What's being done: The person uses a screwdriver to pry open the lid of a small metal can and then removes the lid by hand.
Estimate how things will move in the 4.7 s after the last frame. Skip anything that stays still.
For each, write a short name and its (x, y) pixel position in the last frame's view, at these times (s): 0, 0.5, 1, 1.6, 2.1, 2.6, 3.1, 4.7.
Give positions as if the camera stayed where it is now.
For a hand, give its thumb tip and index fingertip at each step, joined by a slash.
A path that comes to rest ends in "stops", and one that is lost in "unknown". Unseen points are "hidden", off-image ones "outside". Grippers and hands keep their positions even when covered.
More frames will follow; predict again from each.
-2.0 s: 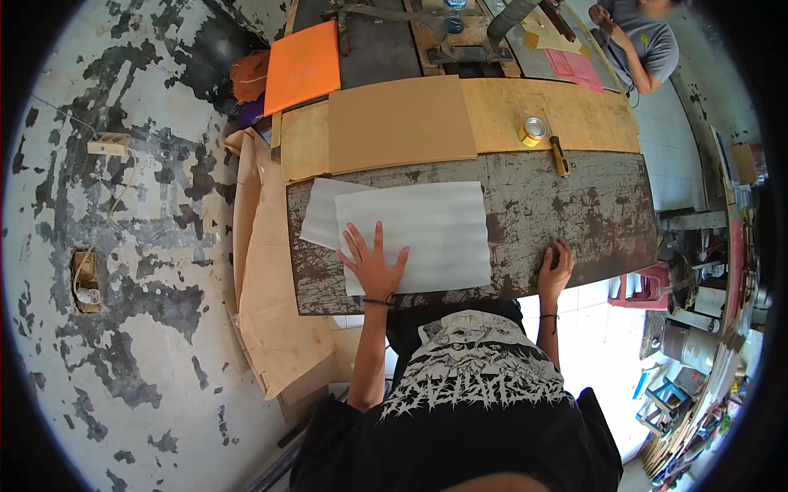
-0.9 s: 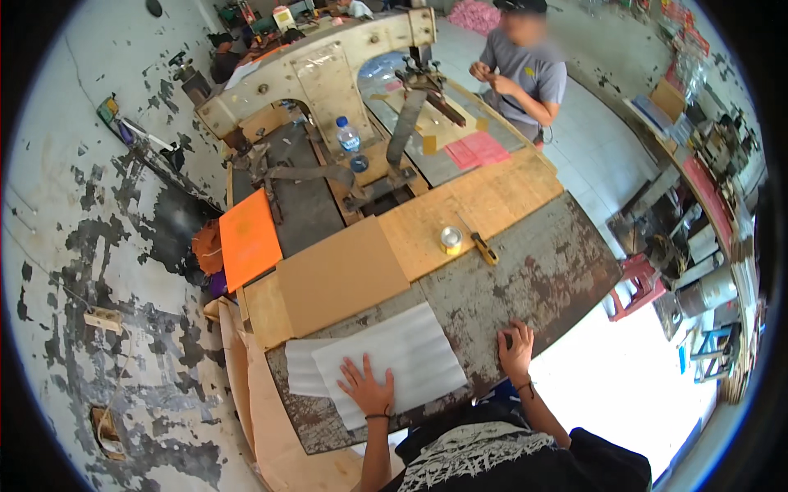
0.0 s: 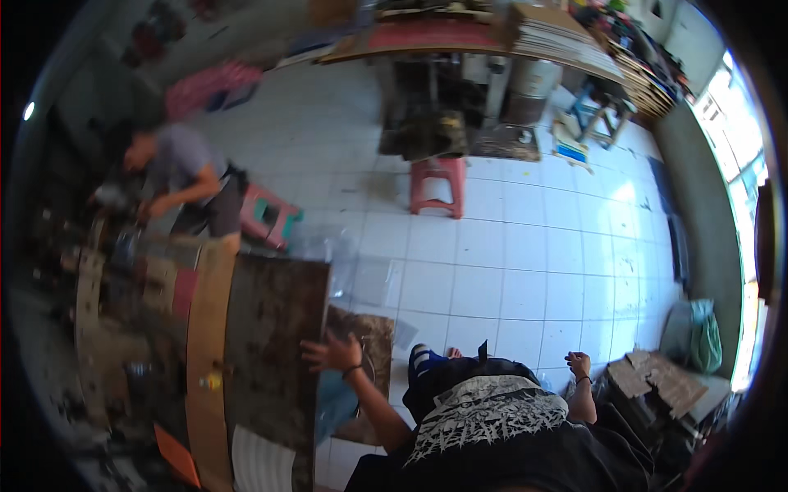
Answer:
stool with black padded seat: (603, 101) (603, 101) (603, 101) (603, 101) (603, 101) (610, 114) (619, 120) (621, 238)
left hand: (350, 336)/(324, 330) (353, 300)/(333, 307) (586, 155)/(581, 155) (632, 125)/(632, 130) (628, 107)/(627, 111) (590, 98)/(585, 110) (594, 109)/(591, 118) (643, 293)/(632, 293)
right hand: (569, 351)/(568, 354) (550, 311)/(548, 314) (629, 234)/(625, 234) (647, 140)/(645, 143) (638, 120)/(639, 126) (634, 118)/(630, 124) (641, 119)/(635, 126) (620, 187)/(616, 202)

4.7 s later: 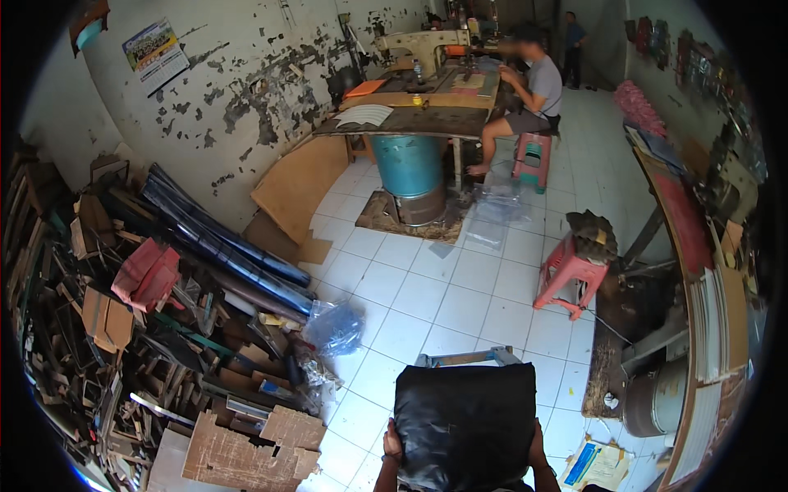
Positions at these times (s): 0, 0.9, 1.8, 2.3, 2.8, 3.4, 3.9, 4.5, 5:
stool with black padded seat: (465, 422) (369, 265) (370, 223) (364, 211) (360, 228) (370, 217) (373, 209) (373, 211) hidden
left hand: (384, 424)/(391, 425) (319, 269)/(334, 277) (336, 228)/(343, 240) (350, 205)/(345, 212) (350, 224)/(345, 227) (353, 217)/(351, 219) (355, 207)/(352, 210) (375, 211)/(374, 216) (361, 205)/(363, 211)
right hand: (531, 418)/(512, 417) (426, 265)/(416, 275) (403, 218)/(399, 228) (396, 209)/(399, 217) (393, 229)/(399, 234) (398, 218)/(403, 222) (399, 211)/(405, 215) (379, 203)/(385, 210) (372, 209)/(379, 215)

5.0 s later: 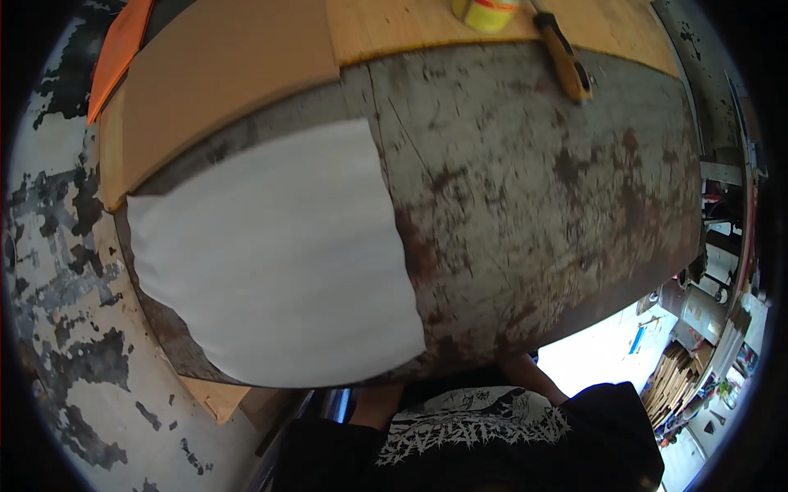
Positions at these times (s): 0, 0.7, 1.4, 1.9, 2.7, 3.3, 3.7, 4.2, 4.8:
small yellow metal can: (486, 9) (486, 9) (486, 9) (486, 9) (475, 5) (461, 13) (461, 12) (474, 16) outside
screwdriver with yellow and black handle: (552, 34) (552, 34) (552, 34) (552, 34) (571, 12) (608, 73) (616, 88) (617, 101) (602, 83)
left hand: (416, 327)/(413, 317) (377, 268)/(372, 261) (422, 268)/(419, 255) (454, 443)/(456, 427) (491, 37)/outside (479, 44)/outside (487, 37)/outside (496, 43)/outside (496, 32)/outside
right hand: (448, 327)/(451, 313) (454, 278)/(457, 266) (446, 268)/(442, 255) (652, 275)/(637, 272) (572, 33)/(575, 20) (626, 105)/(628, 75) (631, 115)/(634, 89) (633, 129)/(638, 102) (611, 110)/(618, 86)

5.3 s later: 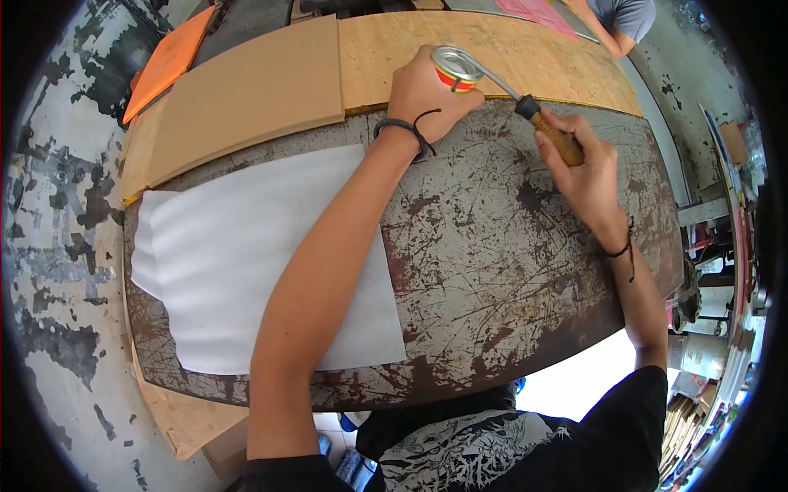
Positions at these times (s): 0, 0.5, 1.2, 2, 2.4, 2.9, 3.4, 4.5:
small yellow metal can: (456, 70) (448, 72) (456, 88) (459, 129) (459, 143) (465, 144) (464, 140) (477, 139)
screwdriver with yellow and black handle: (528, 108) (551, 115) (566, 131) (577, 157) (583, 163) (565, 176) (576, 180) (554, 222)
left hand: (475, 87)/(447, 59) (477, 90)/(447, 61) (486, 110)/(444, 70) (468, 170)/(474, 114) (464, 194)/(478, 139) (469, 196)/(477, 140) (475, 183)/(491, 115) (484, 183)/(484, 134)
right hand: (542, 139)/(547, 116) (571, 144)/(572, 119) (586, 154)/(587, 136) (605, 182)/(600, 159) (609, 189)/(606, 166) (576, 197)/(580, 180) (600, 206)/(597, 186) (557, 254)/(573, 241)

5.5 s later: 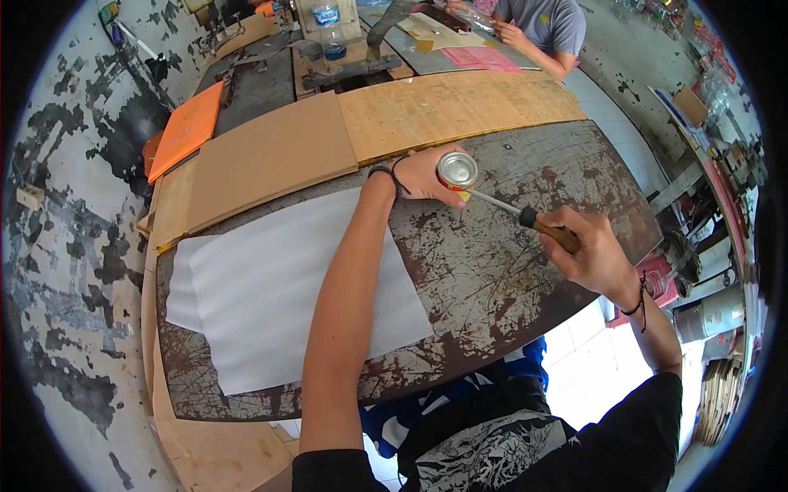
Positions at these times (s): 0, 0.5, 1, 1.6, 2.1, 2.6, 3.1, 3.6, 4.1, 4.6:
screwdriver with yellow and black handle: (527, 216) (529, 200) (520, 217) (514, 233) (536, 219) (529, 210) (525, 225) (511, 234) (533, 212) (521, 209)
right hand: (548, 241)/(548, 223) (554, 219)/(553, 208) (536, 241)/(542, 222) (517, 263)/(526, 243) (552, 247)/(554, 226) (553, 233)/(553, 216) (539, 250)/(544, 227) (515, 263)/(526, 244) (551, 240)/(552, 223) (542, 233)/(545, 213)

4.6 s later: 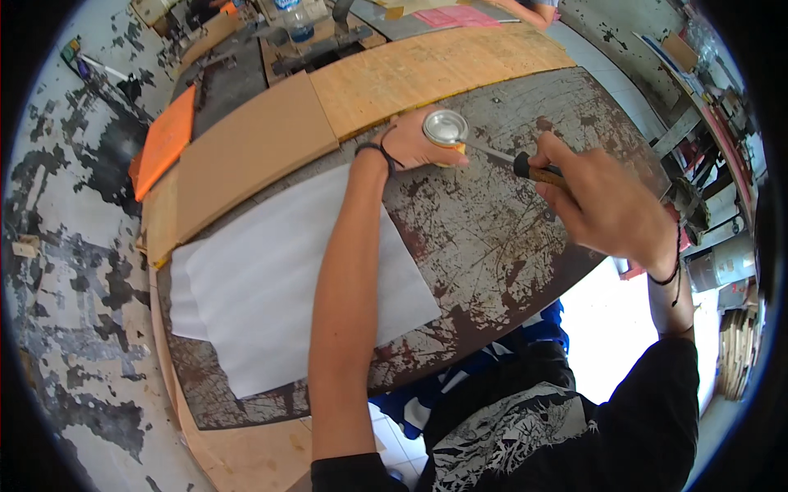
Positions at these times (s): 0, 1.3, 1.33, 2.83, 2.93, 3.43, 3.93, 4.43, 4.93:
screwdriver with yellow and black handle: (521, 164) (526, 176) (527, 176) (526, 187) (522, 187) (543, 159) (539, 185) (531, 194) (531, 185)
left hand: (461, 163)/(455, 135) (464, 167)/(461, 129) (464, 168)/(461, 130) (462, 169)/(464, 132) (461, 170)/(463, 131) (457, 169)/(461, 119) (465, 176)/(466, 127) (466, 174)/(462, 131) (459, 170)/(459, 126)
right hand: (547, 187)/(548, 165) (550, 208)/(551, 184) (551, 206)/(551, 181) (534, 212)/(544, 190) (532, 213)/(542, 192) (553, 186)/(557, 165) (556, 214)/(555, 193) (541, 220)/(548, 197) (543, 217)/(547, 197)

